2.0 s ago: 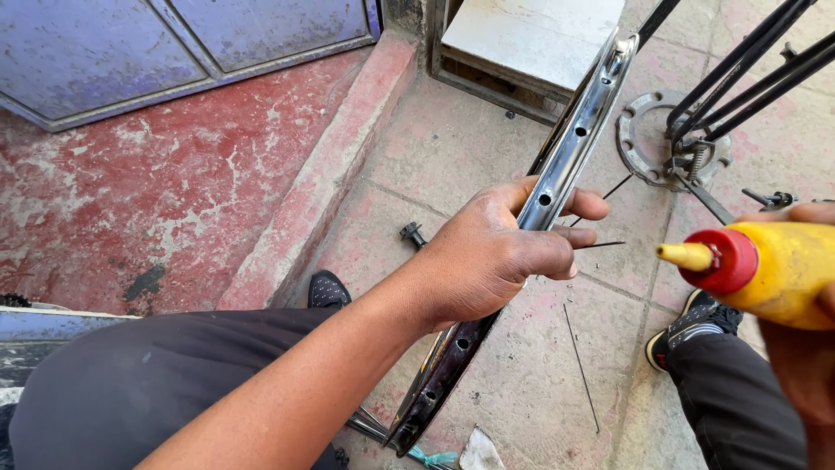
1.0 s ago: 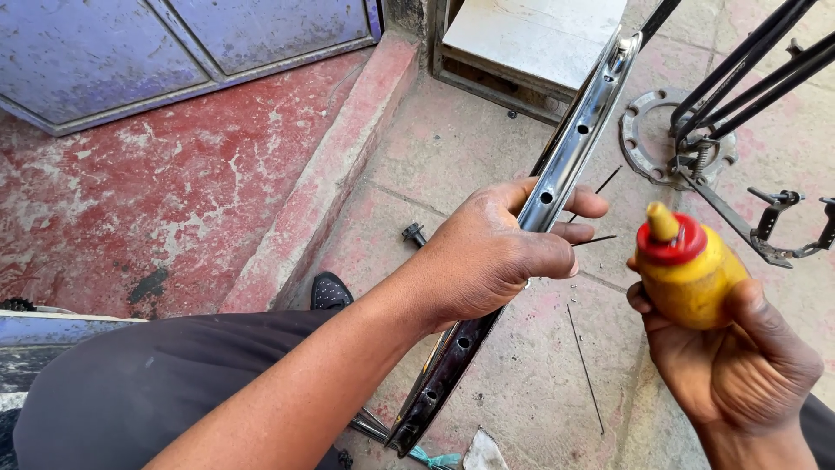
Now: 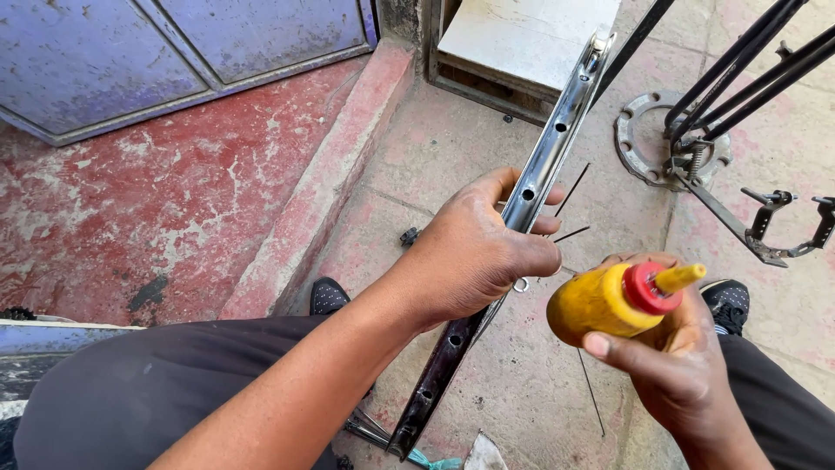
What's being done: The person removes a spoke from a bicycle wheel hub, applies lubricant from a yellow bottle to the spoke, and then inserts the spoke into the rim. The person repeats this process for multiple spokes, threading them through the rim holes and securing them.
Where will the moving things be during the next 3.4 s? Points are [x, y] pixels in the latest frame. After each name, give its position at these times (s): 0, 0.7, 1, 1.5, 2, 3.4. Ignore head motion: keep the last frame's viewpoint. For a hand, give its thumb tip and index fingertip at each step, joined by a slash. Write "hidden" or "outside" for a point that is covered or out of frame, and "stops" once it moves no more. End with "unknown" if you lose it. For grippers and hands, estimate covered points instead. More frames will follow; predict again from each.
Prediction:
bicycle wheel: [504, 245] [484, 249] [478, 249] [479, 248] [481, 247] [508, 266]
yellow oil bottle with red cap: [616, 300] [564, 306] [564, 308] [563, 314] [593, 319] [774, 218]
left hand: [550, 258]/[557, 204] [547, 271]/[517, 237] [537, 278]/[511, 242] [534, 277]/[498, 256] [533, 257]/[499, 236] [542, 305]/[586, 247]
right hand: [592, 346]/[621, 271] [531, 343]/[573, 287] [522, 338]/[574, 283] [520, 339]/[573, 282] [562, 347]/[609, 289] [809, 253]/[823, 202]

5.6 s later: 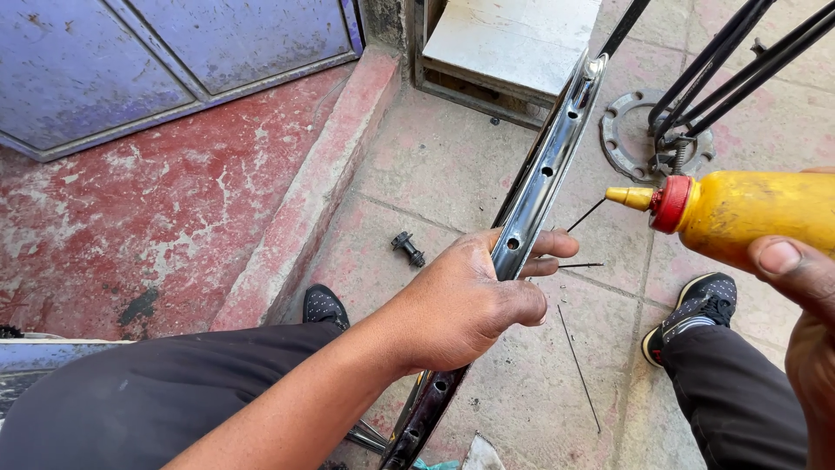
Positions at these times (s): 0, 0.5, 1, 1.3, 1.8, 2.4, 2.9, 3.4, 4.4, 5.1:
bicycle wheel: [496, 270] [497, 269] [497, 270] [497, 272] [497, 271] [498, 271] [491, 266] [491, 262] [485, 260] [456, 232]
yellow oil bottle with red cap: hidden hidden [744, 216] [740, 219] [677, 240] [736, 238] [720, 263] [721, 261] [730, 233] [541, 322]
left hand: [534, 309]/[576, 253] [536, 309]/[576, 251] [536, 309]/[576, 251] [536, 311]/[575, 254] [538, 309]/[576, 252] [539, 309]/[575, 252] [528, 302]/[571, 243] [527, 298]/[567, 239] [526, 290]/[563, 231] [503, 224]/[532, 186]

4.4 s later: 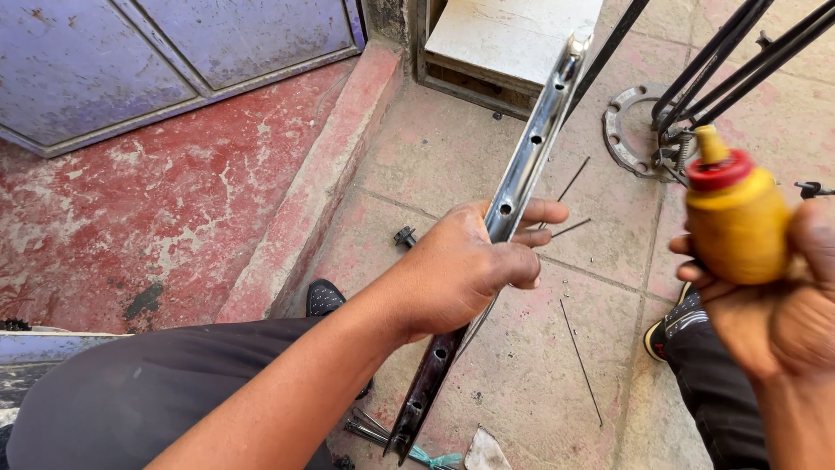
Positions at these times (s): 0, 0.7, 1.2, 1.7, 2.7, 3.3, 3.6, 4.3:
bicycle wheel: [488, 248] [459, 221] [468, 217] [488, 210] [501, 193] [510, 180] [509, 174] [501, 175]
yellow oil bottle with red cap: [735, 215] [544, 312] [516, 341] [526, 327] stops
loose black spoke: [581, 362] [581, 362] [581, 362] [590, 333] [602, 296] [607, 280] [603, 279] [595, 275]
left hand: [530, 276]/[566, 219] [507, 212]/[536, 174] [509, 226]/[541, 171] [528, 234]/[554, 175] [543, 224]/[563, 169] [550, 216]/[567, 197] [548, 215]/[563, 205] [540, 215]/[560, 183]
right hand: [808, 211]/[716, 192] [539, 328]/[548, 307] [522, 374]/[523, 339] [569, 325]/[574, 332] [575, 299]/[577, 295] [572, 287]/[580, 289] [573, 284]/[567, 280] [563, 284]/[567, 287]

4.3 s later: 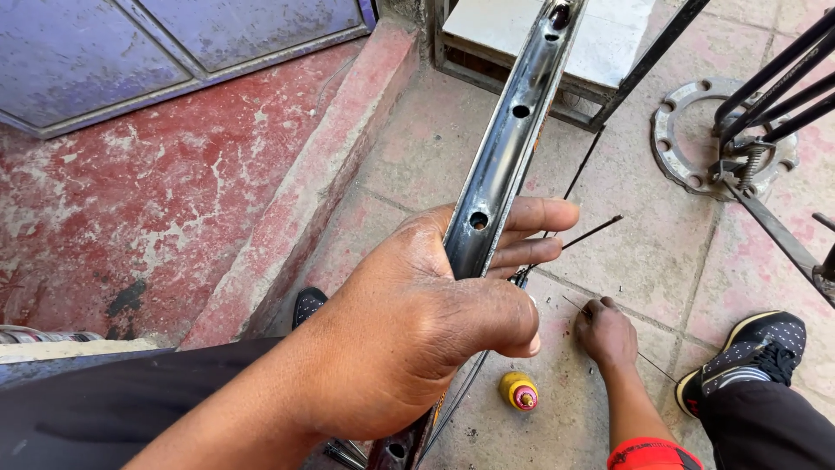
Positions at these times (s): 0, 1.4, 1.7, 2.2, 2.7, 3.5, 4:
bicycle wheel: [472, 245] [487, 467] outside outside outside [505, 411] [482, 456]
left hand: [522, 330]/[567, 263] outside outside outside outside outside outside
right hand: [582, 316]/[587, 318] [605, 456]/[591, 368] [616, 447]/[592, 363] [544, 456]/[613, 469] [544, 426]/[572, 413] [546, 429]/[556, 423] [553, 429]/[551, 421]

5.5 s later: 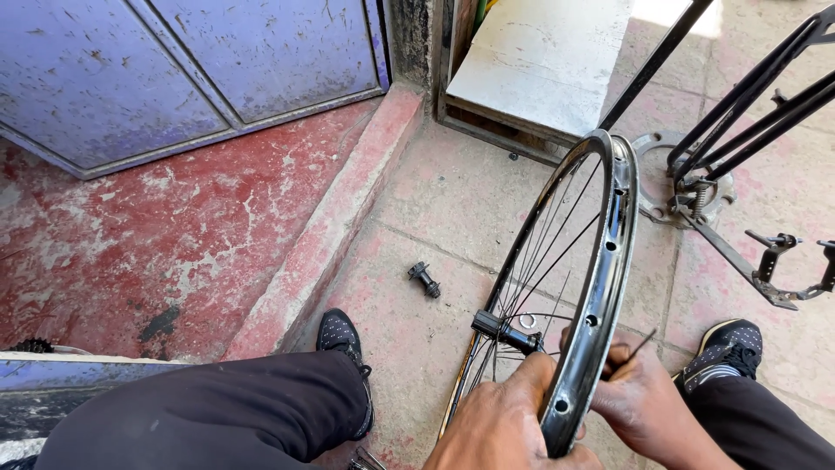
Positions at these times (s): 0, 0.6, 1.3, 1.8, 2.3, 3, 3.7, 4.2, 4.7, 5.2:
bicycle wheel: [541, 316] [560, 343] [567, 339] [567, 340] [565, 341] [543, 332] [508, 314] [510, 316] [510, 317] [518, 319]
loose black spoke: [618, 368] [662, 422] [685, 439] [709, 465] [676, 432] [641, 397] [634, 400] [650, 414] [650, 387] [711, 308]
left hand: [583, 452]/[552, 405] [591, 431]/[594, 391] [604, 417]/[606, 382] [624, 412]/[602, 387] [607, 409]/[593, 385] [579, 372]/[570, 343] [557, 312]/[547, 277] [555, 313]/[549, 277] [554, 312]/[547, 277] [564, 314]/[555, 277]
right hand: [550, 386]/[572, 382] [624, 382]/[607, 361] [656, 374]/[594, 355] [652, 417]/[628, 388] [601, 438]/[603, 405] [636, 367]/[647, 413] [627, 388]/[625, 407] [679, 341]/[659, 372] [755, 305]/[745, 330] [780, 298]/[802, 317]

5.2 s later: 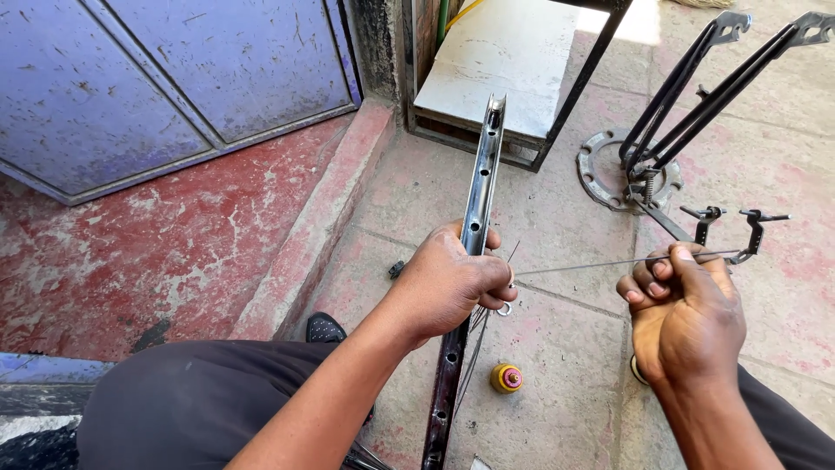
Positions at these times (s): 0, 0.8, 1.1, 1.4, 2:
loose black spoke: [624, 262] [534, 326] [506, 321] [502, 324] [591, 351]
right hand: [672, 248]/[687, 260] [568, 314]/[577, 304] [514, 342]/[513, 315] [499, 326]/[513, 329] [582, 327]/[606, 344]

